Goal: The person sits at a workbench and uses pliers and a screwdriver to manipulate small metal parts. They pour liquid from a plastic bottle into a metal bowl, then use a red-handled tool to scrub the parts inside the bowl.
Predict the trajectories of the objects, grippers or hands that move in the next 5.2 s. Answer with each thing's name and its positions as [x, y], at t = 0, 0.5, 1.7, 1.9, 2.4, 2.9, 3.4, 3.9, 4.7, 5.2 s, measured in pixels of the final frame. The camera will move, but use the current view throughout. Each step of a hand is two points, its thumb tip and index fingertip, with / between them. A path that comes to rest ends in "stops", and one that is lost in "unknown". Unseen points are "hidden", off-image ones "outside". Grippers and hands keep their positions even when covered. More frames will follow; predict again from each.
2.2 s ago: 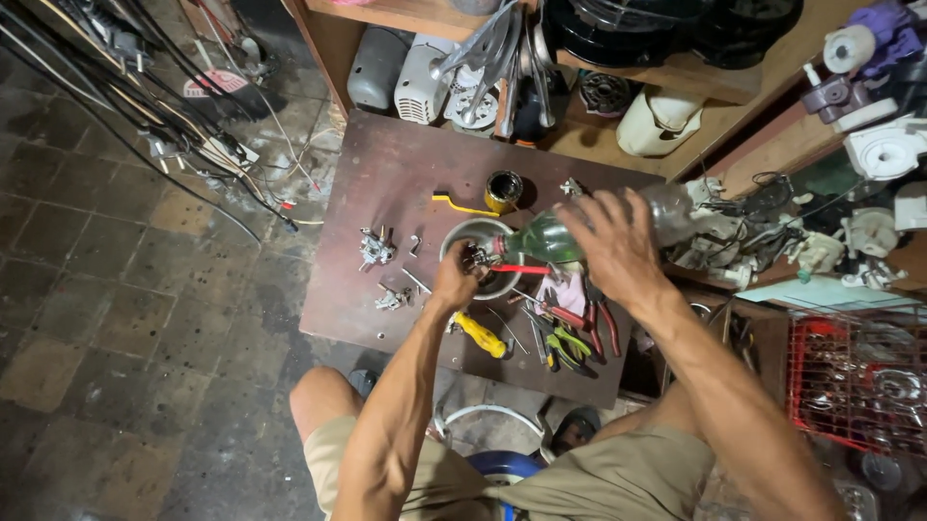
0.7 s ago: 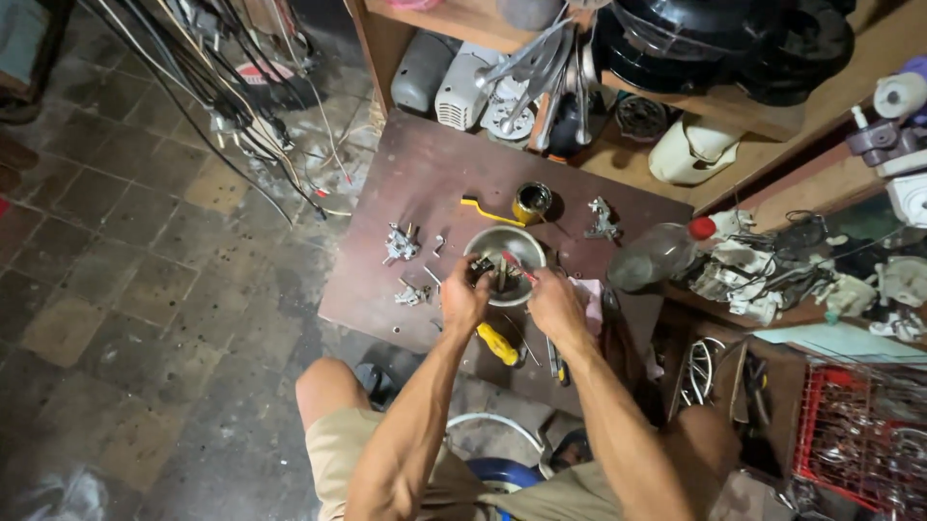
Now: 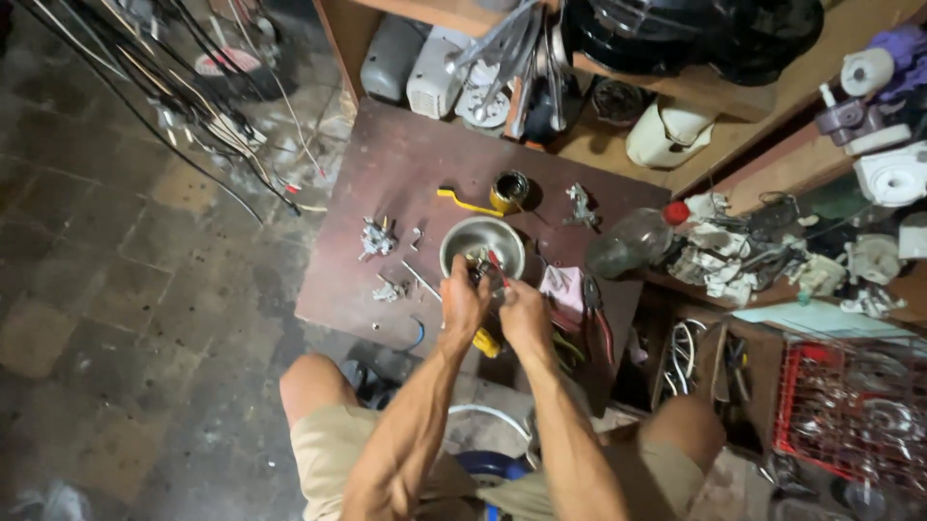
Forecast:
small grey metal valve part: [481, 269] [472, 271] [477, 267] [473, 267] [478, 293] [471, 285] [473, 292] [459, 281] [468, 272] [458, 266]
left hand: [490, 277]/[479, 267] [484, 279]/[474, 266] [488, 275]/[486, 249] [480, 272]/[479, 237] [475, 294]/[487, 271] [482, 296]/[476, 264] [482, 306]/[479, 279] [463, 297]/[459, 263] [481, 278]/[483, 269] [464, 273]/[461, 251]
right hand: [509, 290]/[501, 280] [509, 293]/[502, 281] [512, 288]/[506, 275] [522, 281]/[517, 269] [521, 293]/[511, 283] [520, 301]/[511, 290] [513, 299]/[505, 290] [500, 286]/[493, 276] [506, 294]/[502, 285] [515, 283]/[509, 275]

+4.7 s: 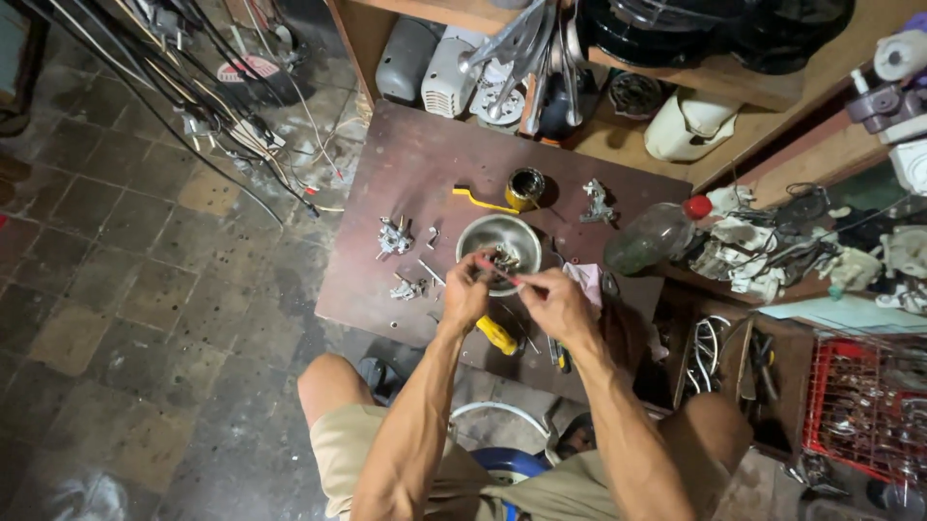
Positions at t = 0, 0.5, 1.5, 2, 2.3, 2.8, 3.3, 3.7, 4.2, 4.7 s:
small grey metal valve part: [484, 269] [474, 264] [459, 254] [453, 259] [454, 259] [454, 269] [472, 272] [470, 277] [468, 275] [458, 263]
left hand: [497, 275]/[499, 266] [480, 270]/[477, 248] [457, 260]/[444, 239] [449, 259]/[434, 245] [448, 262]/[435, 247] [431, 257]/[444, 247] [460, 256]/[473, 253] [467, 251]/[469, 251] [462, 250]/[467, 249] [478, 255]/[462, 240]
right hand: [522, 291]/[518, 282] [531, 280]/[525, 272] [531, 280]/[527, 274] [506, 287]/[503, 279] [512, 283]/[510, 277] [509, 280]/[505, 277] [531, 289]/[524, 280] [523, 291]/[517, 282] [524, 290]/[517, 280] [505, 277]/[506, 277]

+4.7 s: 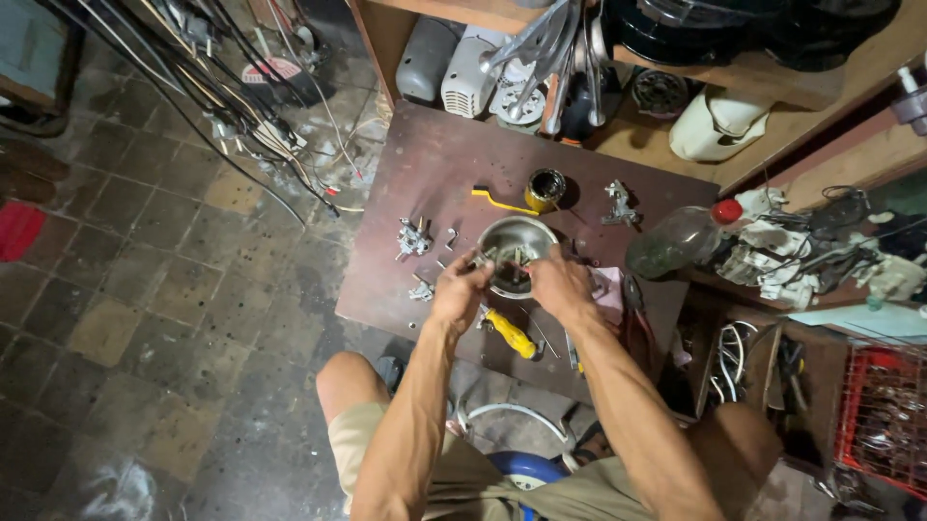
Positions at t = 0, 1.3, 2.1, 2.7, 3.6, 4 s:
red toothbrush: [527, 268] [545, 278] [539, 276] [550, 270] [534, 276] [534, 278]
small grey metal valve part: [479, 266] [500, 286] [506, 275] [502, 287] [489, 275] [492, 273]
left hand: [499, 259]/[484, 243] [515, 306]/[513, 276] [510, 291]/[516, 260] [505, 296]/[515, 269] [494, 295]/[496, 247] [501, 296]/[494, 245]
right hand: [526, 281]/[527, 280] [554, 288]/[552, 281] [551, 289]/[546, 278] [560, 282]/[562, 274] [539, 283]/[541, 277] [545, 289]/[541, 280]

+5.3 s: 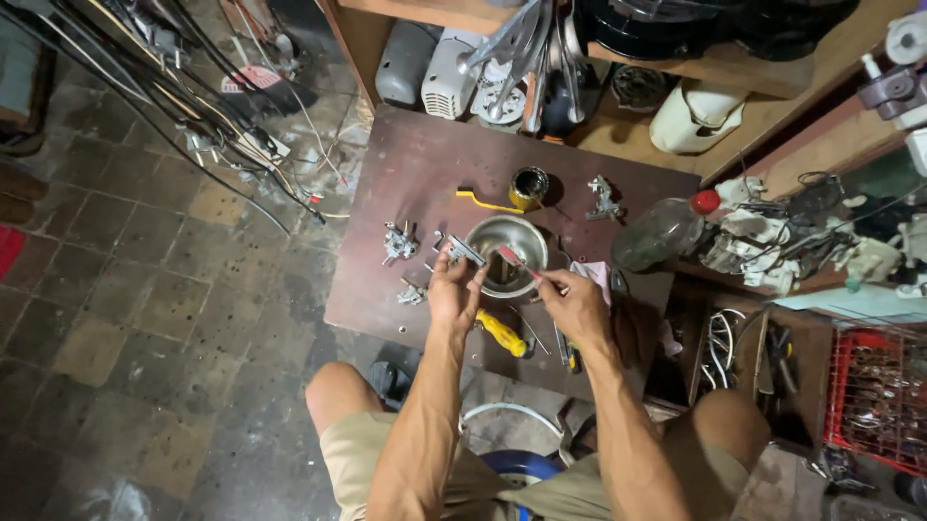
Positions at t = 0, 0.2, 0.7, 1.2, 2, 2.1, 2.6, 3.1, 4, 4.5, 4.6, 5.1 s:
red toothbrush: [530, 269] [517, 283] [516, 272] [517, 261] [518, 280] [526, 269] [517, 264] [535, 271] [517, 272] [523, 273] [525, 275] [539, 270]
small grey metal valve part: [463, 253] [475, 259] [460, 265] [459, 269] [483, 268] [479, 264] [472, 261] [497, 261] [478, 253] [492, 252] stops
left hand: [463, 258]/[450, 244] [470, 257]/[470, 246] [457, 261]/[455, 248] [453, 267]/[453, 245] [481, 262]/[483, 246] [473, 258]/[476, 245] [464, 248]/[467, 238] [506, 260]/[507, 253] [470, 245]/[472, 234] [495, 250]/[495, 236] [494, 250]/[492, 234] [490, 255]/[489, 239]
right hand: [541, 283]/[539, 275] [528, 290]/[525, 283] [526, 283]/[527, 278] [523, 269]/[522, 268] [532, 290]/[524, 284] [540, 284]/[534, 279] [525, 283]/[525, 283] [556, 284]/[549, 276] [524, 287]/[529, 290] [529, 285]/[526, 281] [531, 277]/[529, 275] [549, 278]/[544, 274]

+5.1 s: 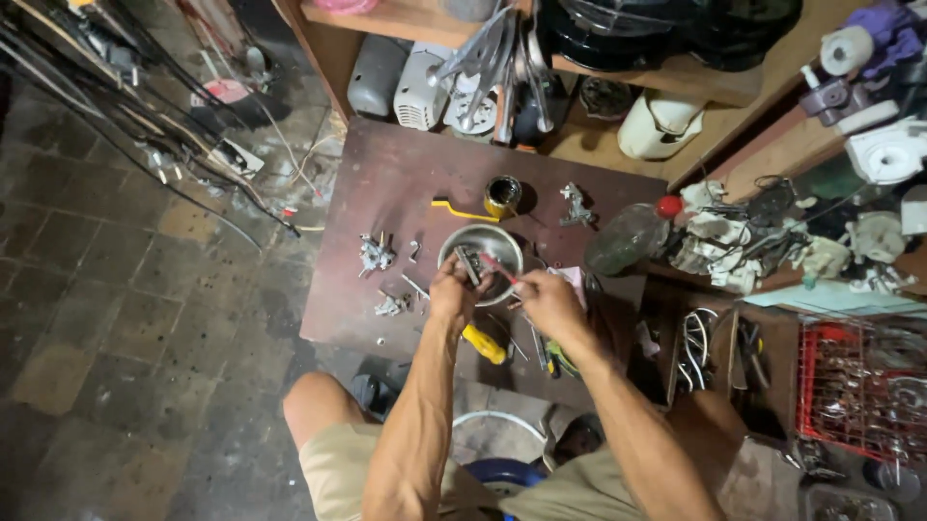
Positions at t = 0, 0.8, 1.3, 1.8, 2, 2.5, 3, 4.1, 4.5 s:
red toothbrush: [511, 278] [498, 282] [491, 275] [499, 279] [504, 274] [493, 278] [497, 277] [505, 273] [502, 269]
left hand: [464, 265]/[463, 249] [467, 267]/[474, 260] [462, 260]/[459, 242] [455, 253]/[444, 241] [451, 259]/[441, 249] [459, 259]/[449, 252] [458, 260]/[450, 254] [467, 279]/[464, 264] [464, 266]/[448, 248]

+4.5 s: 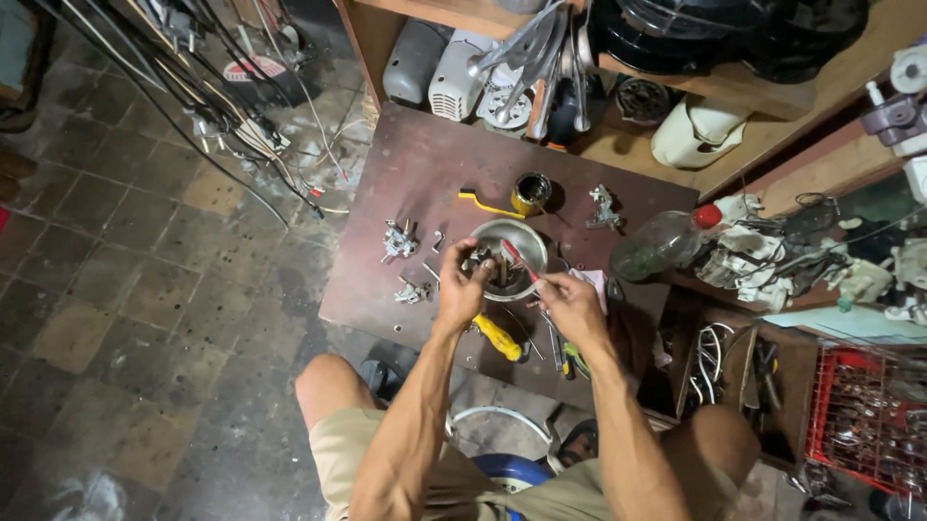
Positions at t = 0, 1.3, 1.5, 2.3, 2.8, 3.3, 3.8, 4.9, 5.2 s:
red toothbrush: [529, 268] [530, 279] [515, 282] [526, 274] [515, 282] [517, 284] [508, 274] [501, 273] [525, 278]
left hand: [491, 262]/[476, 242] [479, 275]/[467, 251] [477, 273]/[465, 249] [484, 267]/[472, 246] [475, 272]/[473, 267] [470, 267]/[479, 266] [466, 265]/[457, 246] [479, 269]/[466, 243] [451, 267]/[449, 251]
right hand: [540, 285]/[536, 279] [545, 289]/[543, 281] [528, 294]/[523, 284] [535, 285]/[534, 277] [527, 295]/[525, 288] [532, 294]/[528, 286] [518, 287]/[515, 280] [515, 286]/[514, 277] [533, 294]/[527, 282]

